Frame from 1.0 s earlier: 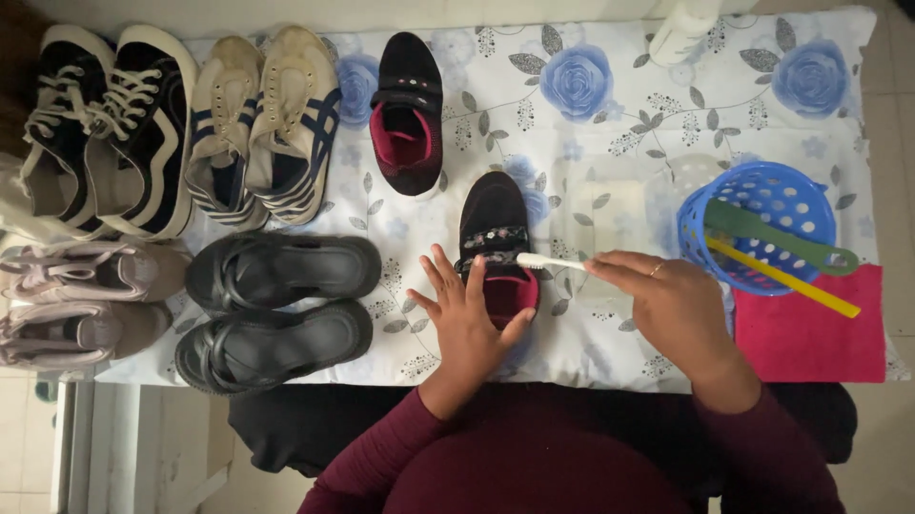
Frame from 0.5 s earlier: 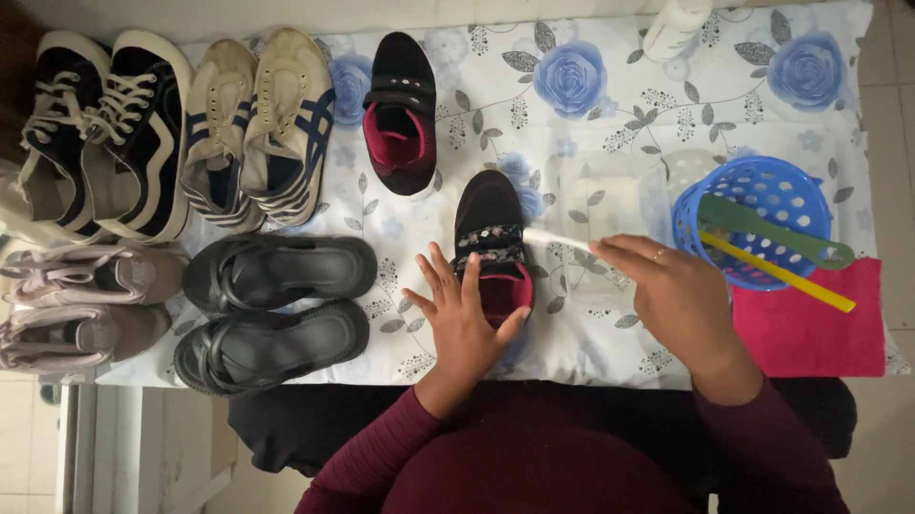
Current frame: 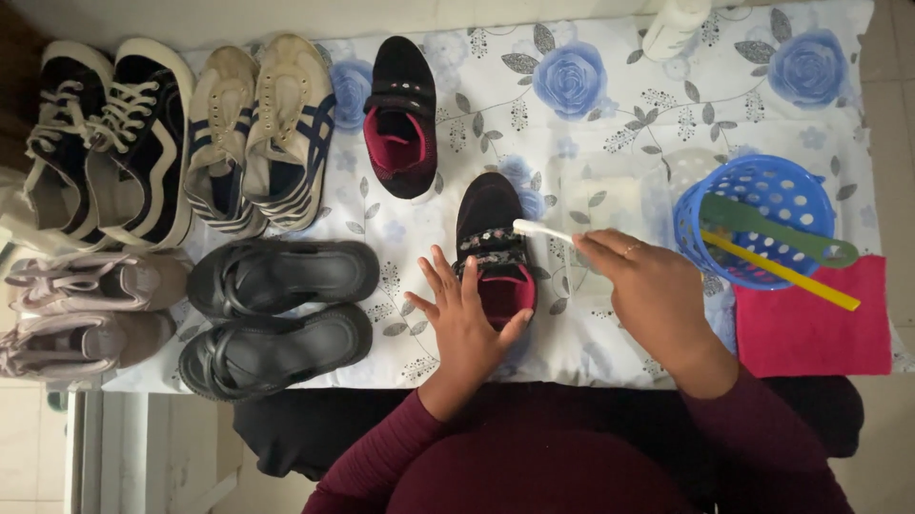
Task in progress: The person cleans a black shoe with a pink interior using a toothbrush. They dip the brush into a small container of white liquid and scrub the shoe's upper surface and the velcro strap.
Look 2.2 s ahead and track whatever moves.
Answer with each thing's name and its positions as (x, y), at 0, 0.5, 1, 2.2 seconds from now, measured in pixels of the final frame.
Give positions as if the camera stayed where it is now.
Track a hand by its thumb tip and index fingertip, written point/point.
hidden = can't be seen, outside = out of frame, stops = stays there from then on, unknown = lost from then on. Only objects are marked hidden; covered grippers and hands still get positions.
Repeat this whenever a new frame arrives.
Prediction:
white and yellow toothbrush: (566, 237) (548, 237) (510, 233) (626, 264)
left hand: (531, 313)/(469, 256) (530, 313)/(446, 260) (530, 314)/(439, 266) (545, 316)/(535, 267)
right hand: (617, 263)/(579, 243) (603, 260)/(561, 240) (553, 244)/(524, 235) (668, 301)/(638, 265)

